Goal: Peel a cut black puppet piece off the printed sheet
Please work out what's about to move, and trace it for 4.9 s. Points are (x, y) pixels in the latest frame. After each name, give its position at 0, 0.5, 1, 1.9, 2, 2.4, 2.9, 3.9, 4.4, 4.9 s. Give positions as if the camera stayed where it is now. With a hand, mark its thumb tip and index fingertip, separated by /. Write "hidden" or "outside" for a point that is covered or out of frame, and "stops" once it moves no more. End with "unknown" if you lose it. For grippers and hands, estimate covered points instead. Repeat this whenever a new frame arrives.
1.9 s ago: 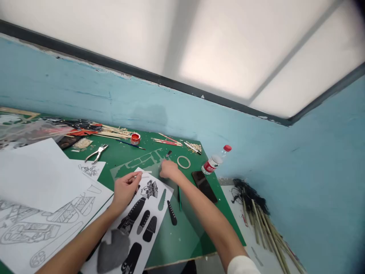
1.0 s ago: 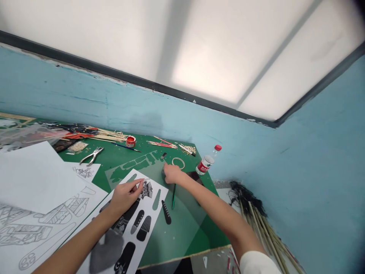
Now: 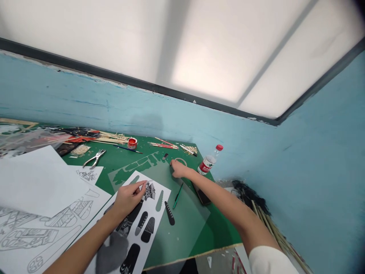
small clear plastic cutout: (171, 166) (169, 192) (165, 242) (165, 232) stops
short white tape strip: hidden (142, 183) (158, 194) (165, 228) (165, 228) (167, 226) (166, 227) (166, 224) stops
left hand: (146, 185)/(145, 183) (143, 183)/(145, 180) (154, 200)/(159, 197) (157, 242)/(163, 231) (157, 241)/(164, 229) (159, 240)/(166, 227) (157, 241)/(164, 229) stops
right hand: (169, 173)/(170, 168) (158, 214)/(152, 202) (167, 251)/(169, 227) (177, 237)/(172, 231) (177, 236)/(172, 231) (175, 223)/(172, 223) (170, 228)/(170, 226) (172, 225)/(170, 225) (170, 229)/(168, 226) (171, 228)/(168, 222)

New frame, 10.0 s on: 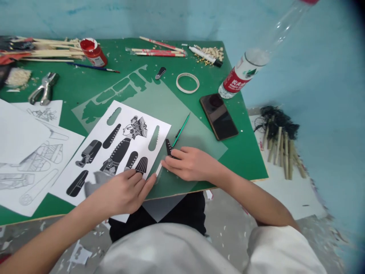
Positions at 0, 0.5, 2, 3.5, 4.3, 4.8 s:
short white tape strip: (159, 168) (159, 168) (161, 168) (159, 166) (159, 148) hidden
left hand: (144, 181)/(155, 175) (150, 176)/(154, 175) (148, 175)/(155, 175) (156, 170)/(141, 174) (159, 141)/(158, 144) unknown
right hand: (168, 165)/(168, 163) (162, 192)/(159, 185) (165, 187)/(161, 178) (163, 186)/(157, 175) (164, 187)/(156, 176) (162, 188)/(157, 179)

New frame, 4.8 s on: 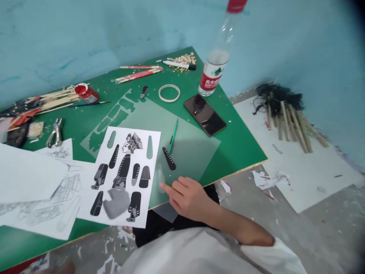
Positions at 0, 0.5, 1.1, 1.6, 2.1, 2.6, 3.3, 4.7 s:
black tapered puppet piece with white marks: (169, 159) (169, 159) (169, 159) (169, 159) (169, 159) (164, 153) (155, 143) (145, 164)
small clear plastic cutout: (161, 180) (157, 206) (156, 240) (123, 182) (134, 169) (130, 168) (128, 168) hidden
right hand: (168, 193)/(162, 185) (167, 214)/(165, 216) (169, 249)/(166, 252) unknown

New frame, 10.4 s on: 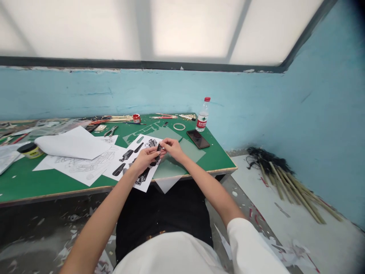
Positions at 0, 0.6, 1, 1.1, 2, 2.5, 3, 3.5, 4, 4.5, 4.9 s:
black tapered puppet piece with white marks: (159, 150) (161, 149) (160, 153) (161, 152) (162, 147) (162, 148) (160, 159) (162, 148) (158, 147) stops
left hand: (160, 149)/(161, 147) (163, 156)/(165, 145) (161, 150)/(163, 150) unknown

